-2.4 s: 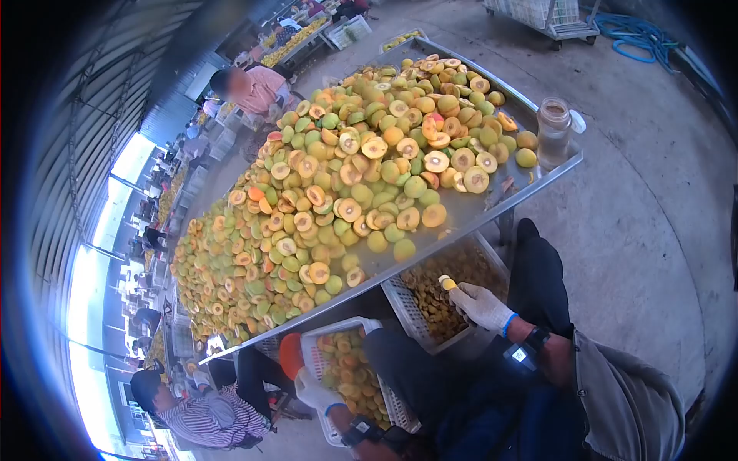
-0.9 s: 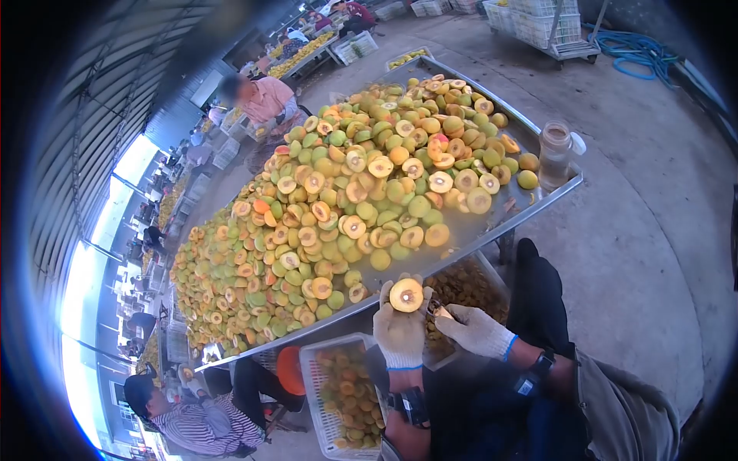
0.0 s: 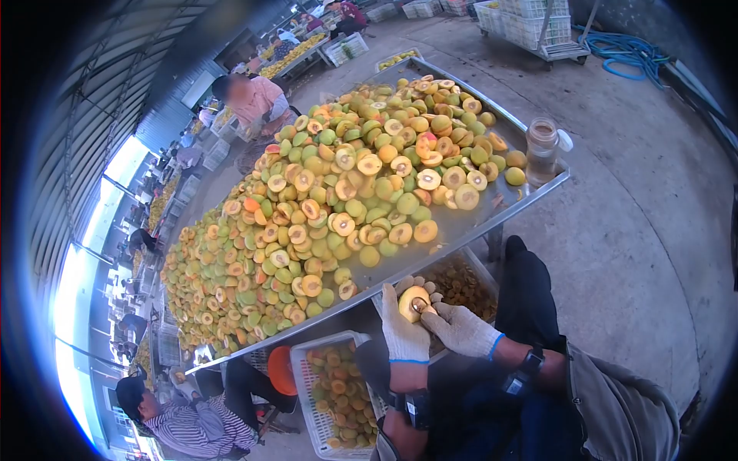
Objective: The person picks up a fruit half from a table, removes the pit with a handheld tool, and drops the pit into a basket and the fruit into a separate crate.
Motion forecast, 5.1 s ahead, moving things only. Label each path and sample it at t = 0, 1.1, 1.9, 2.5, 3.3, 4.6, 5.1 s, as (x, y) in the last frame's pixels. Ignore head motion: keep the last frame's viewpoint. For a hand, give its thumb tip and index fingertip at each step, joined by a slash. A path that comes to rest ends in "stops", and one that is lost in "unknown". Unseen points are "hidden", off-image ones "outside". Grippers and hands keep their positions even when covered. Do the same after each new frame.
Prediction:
small metal pitting tool: (426, 308) (427, 321) (433, 331) (435, 333) (436, 315) (423, 311) (414, 316)
yellow peach half: (413, 303) (422, 309) (428, 316) (432, 315) (342, 353) hidden hidden
pale yellow-green peach half: (347, 289) (347, 289) (347, 289) (347, 289) (347, 289) (367, 309) (395, 317)
left hand: (382, 288)/(410, 281) (395, 289)/(429, 297) (401, 289)/(431, 308) (406, 290)/(435, 301) (320, 344)/(333, 335) (350, 302)/(364, 290) (376, 308)/(392, 296)
right hand: (425, 314)/(428, 322) (427, 327)/(441, 356) (436, 326)/(450, 352) (436, 329)/(450, 352) (440, 312)/(455, 336) (424, 319)/(426, 323) (413, 324)/(418, 322)

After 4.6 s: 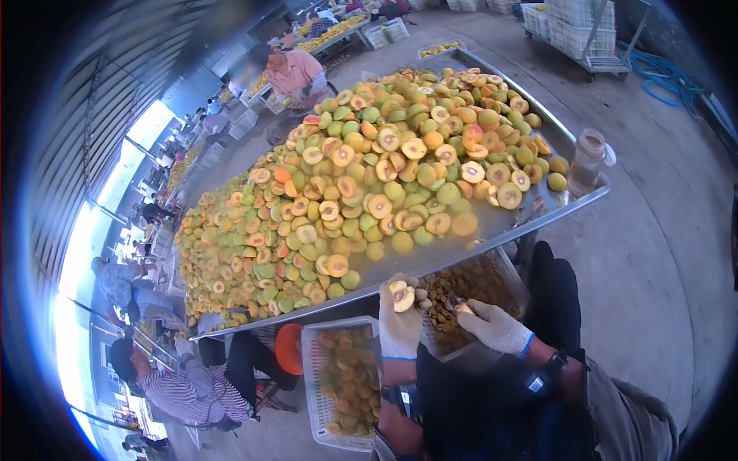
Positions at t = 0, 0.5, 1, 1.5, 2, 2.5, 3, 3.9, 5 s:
small metal pitting tool: (460, 307) (451, 310) (462, 305) (450, 319) (437, 321) (434, 323) (438, 329) (444, 331) (451, 336)
pale yellow-green peach half: (401, 297) (430, 310) (431, 315) (422, 314) (422, 319) (421, 320) (427, 322) (434, 324) (448, 328)
left hand: (384, 288)/(400, 278) (412, 298)/(430, 287) (406, 303)/(431, 296) (395, 310)/(420, 300) (393, 310)/(421, 298) (393, 311)/(421, 304) (403, 308)/(426, 306) (413, 309)/(438, 309) (436, 305)/(458, 321)
right hand: (461, 315)/(460, 319) (451, 320)/(453, 318) (462, 314)/(465, 318) (450, 329)/(456, 332) (436, 333)/(439, 331) (434, 329)/(438, 326) (438, 335)/(438, 330) (442, 335)/(450, 358) (450, 344)/(460, 363)

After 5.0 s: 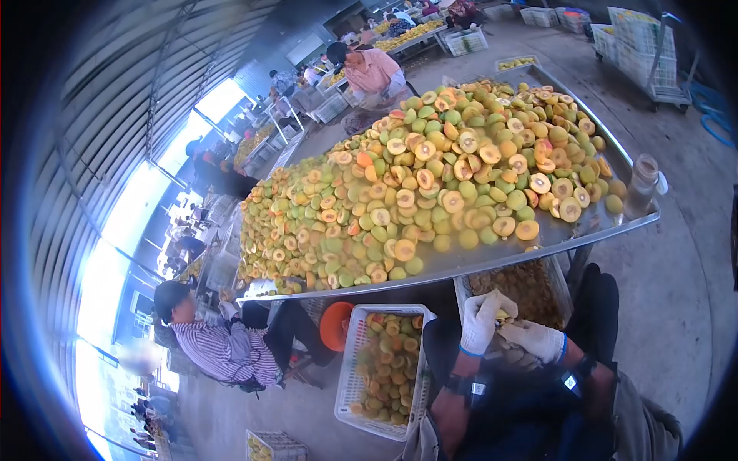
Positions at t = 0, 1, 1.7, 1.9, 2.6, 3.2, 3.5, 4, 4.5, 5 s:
small metal pitting tool: (503, 323) (511, 325) (513, 332) (516, 326) (524, 298) (534, 294) (529, 299) (517, 300) (509, 306) (503, 306)
yellow peach half: (468, 239) (468, 239) (468, 239) (468, 239) (468, 239) (469, 234) (468, 245) (490, 287) (494, 300) (489, 303)
left hand: (496, 291)/(511, 311) (505, 291)/(522, 316) (489, 290)/(509, 304) (479, 291)/(502, 294) (380, 320)/(381, 315) (476, 237)/(460, 227) (474, 238)/(471, 239) (471, 278)/(495, 270) (471, 286)/(501, 281) (463, 293)/(488, 283)
right hand: (501, 329)/(506, 350) (517, 326)/(526, 347) (520, 328)/(525, 349) (523, 319)/(527, 342) (531, 295)/(520, 318) (533, 298)/(533, 316) (528, 303)/(526, 320) (518, 307)/(516, 310) (510, 314)/(517, 313) (504, 314)/(509, 309)

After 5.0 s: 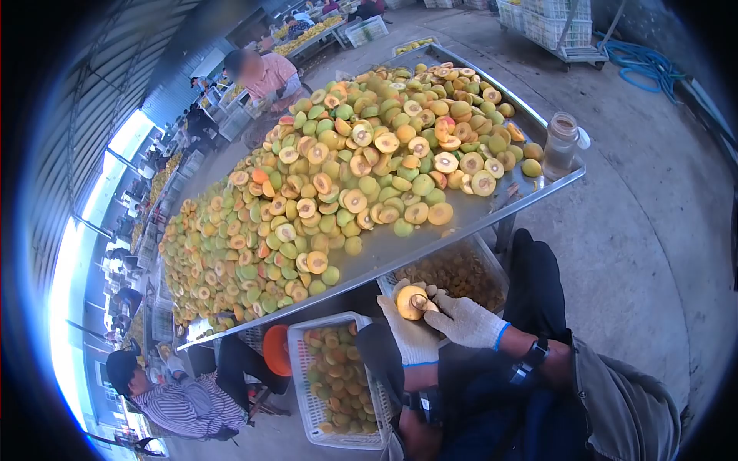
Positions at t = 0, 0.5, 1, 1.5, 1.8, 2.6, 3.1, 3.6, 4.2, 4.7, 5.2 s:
small metal pitting tool: (426, 304) (424, 310) (432, 311) (435, 315) (435, 313) (444, 315) (443, 326) (457, 309) (456, 300) (468, 291) (459, 282)
yellow peach half: (412, 302) (411, 306) (418, 303) (422, 305) (426, 303) (434, 306) (439, 318) (429, 303) hidden hidden hidden
green peach half: (402, 227) (402, 227) (402, 227) (402, 227) (402, 227) (402, 227) (402, 227) (402, 227) (402, 227) (405, 224) (404, 259)
left hand: (380, 299)/(405, 282) (376, 303)/(408, 288) (392, 290)/(415, 287) (399, 283)/(427, 289) (401, 279)/(428, 287) (398, 286)/(433, 284) (398, 292)/(444, 308) (394, 291)/(421, 282) (293, 362)/(289, 360) (412, 228)/(401, 215) (391, 252)/(401, 242)
right hand: (427, 313)/(434, 304) (424, 320)/(433, 303) (430, 320)/(434, 304) (433, 324)/(439, 330) (437, 322)/(440, 315) (443, 318)/(448, 340) (446, 330)/(459, 349) (461, 305)/(472, 330) (455, 302)/(459, 317) (466, 294)/(468, 305) (461, 287)/(458, 299)

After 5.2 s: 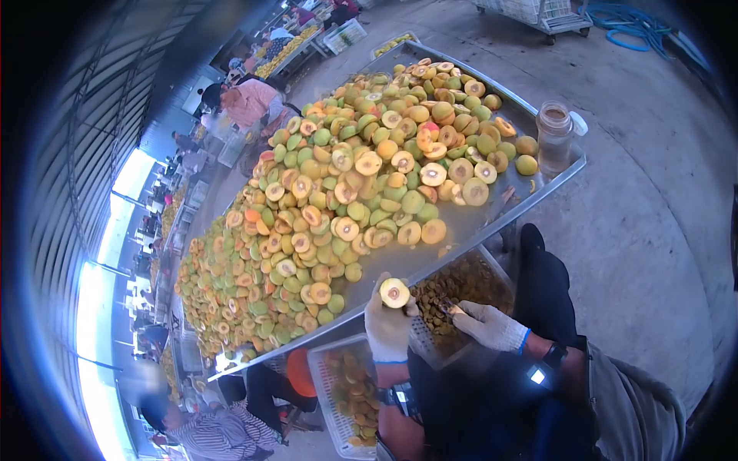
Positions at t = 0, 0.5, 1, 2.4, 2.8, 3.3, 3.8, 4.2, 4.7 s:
small metal pitting tool: (453, 310) (431, 328) (427, 331) (416, 350) (416, 357) (421, 358) (421, 372) (428, 361) (439, 348)
green peach half: (394, 293) (408, 329) (411, 326) (399, 347) (400, 352) (404, 353) (407, 364) (419, 355) (425, 340)
left hand: (379, 289)/(389, 276) (378, 320)/(413, 305) (386, 329)/(401, 306) (366, 340)/(399, 326) (368, 341)/(404, 331) (363, 338)/(407, 336) (372, 342)/(416, 357) (400, 335)/(433, 341) (393, 325)/(426, 322)
right hand: (454, 317)/(454, 326) (433, 342)/(446, 333) (428, 345)/(437, 329) (413, 364)/(421, 343) (416, 364)/(425, 362) (419, 363)/(434, 378) (427, 370)/(440, 386) (433, 363)/(443, 381) (437, 355)/(438, 349)

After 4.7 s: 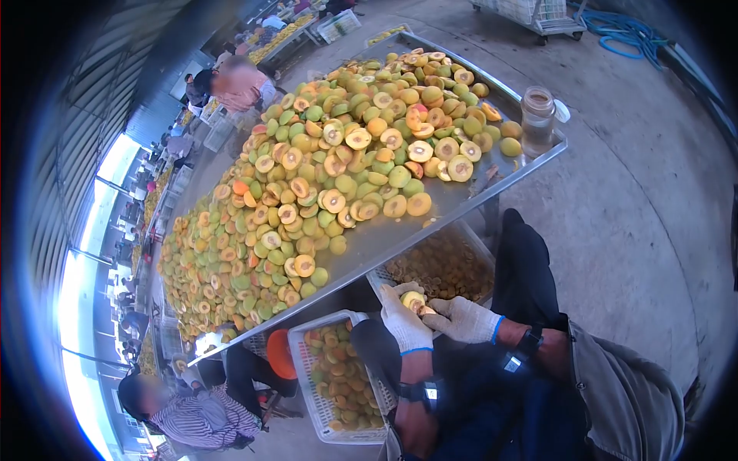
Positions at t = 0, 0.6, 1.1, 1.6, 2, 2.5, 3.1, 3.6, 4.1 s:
small metal pitting tool: (426, 311) (432, 297) (423, 292) (435, 302) (449, 280) (467, 253) (441, 281) (434, 290) (431, 302)
orange-yellow peach half: (419, 204) (419, 204) (419, 204) (419, 204) (419, 204) (428, 201) (418, 279) (422, 288) (420, 291)
left hand: (379, 288)/(413, 286) (377, 286)/(400, 287) (321, 334)/(319, 329) (426, 301)/(429, 285) (404, 246)/(398, 241) (437, 200)/(421, 202) (391, 277)/(410, 262) (400, 282)/(414, 271) (391, 282)/(415, 275)
right hand: (424, 317)/(424, 314) (435, 308)/(449, 302) (424, 300)/(432, 315) (439, 296)/(443, 327) (460, 269)/(449, 295) (476, 255)/(464, 276) (444, 291)/(444, 296) (436, 300)/(438, 290) (431, 308)/(439, 298)

